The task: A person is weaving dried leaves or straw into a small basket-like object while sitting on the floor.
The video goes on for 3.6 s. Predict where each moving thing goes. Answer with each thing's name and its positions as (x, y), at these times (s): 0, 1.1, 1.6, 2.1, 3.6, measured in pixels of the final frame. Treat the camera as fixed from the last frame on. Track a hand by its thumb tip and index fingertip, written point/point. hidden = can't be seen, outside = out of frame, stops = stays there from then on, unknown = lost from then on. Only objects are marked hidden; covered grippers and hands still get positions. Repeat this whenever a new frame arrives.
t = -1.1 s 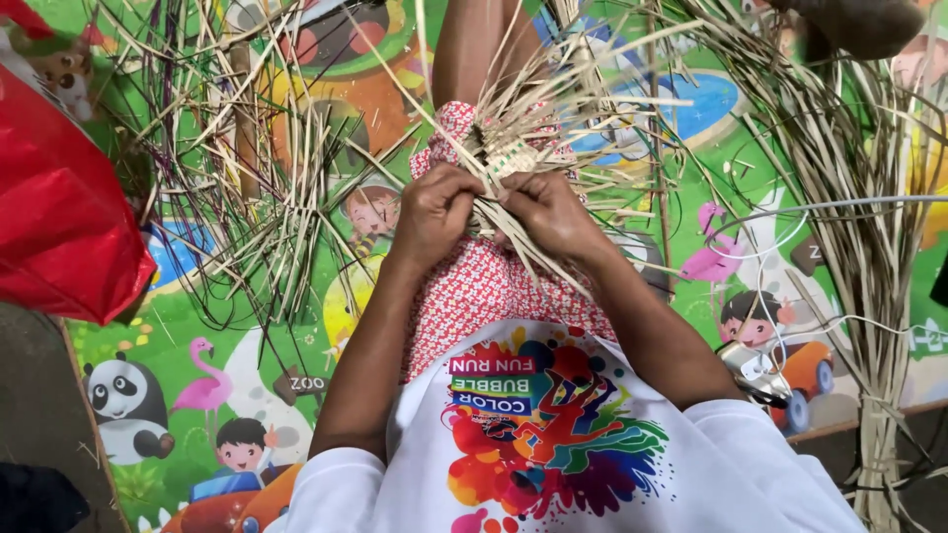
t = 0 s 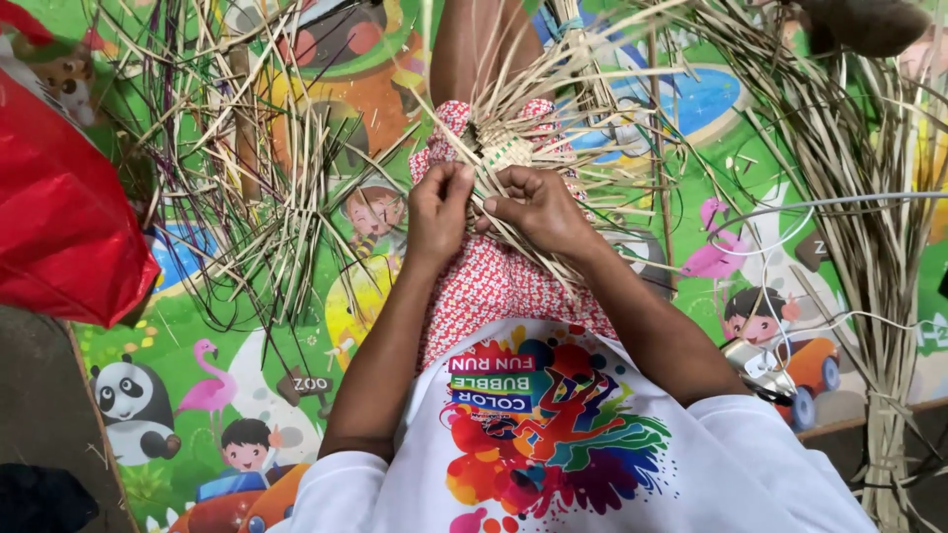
left hand: (472, 170)/(473, 179) (507, 170)/(493, 178) (518, 168)/(504, 177) (514, 178)/(499, 165) (468, 167)/(466, 158)
right hand: (487, 206)/(484, 192) (533, 147)/(543, 153) (526, 145)/(531, 156) (495, 160)/(483, 168) (461, 214)/(514, 123)

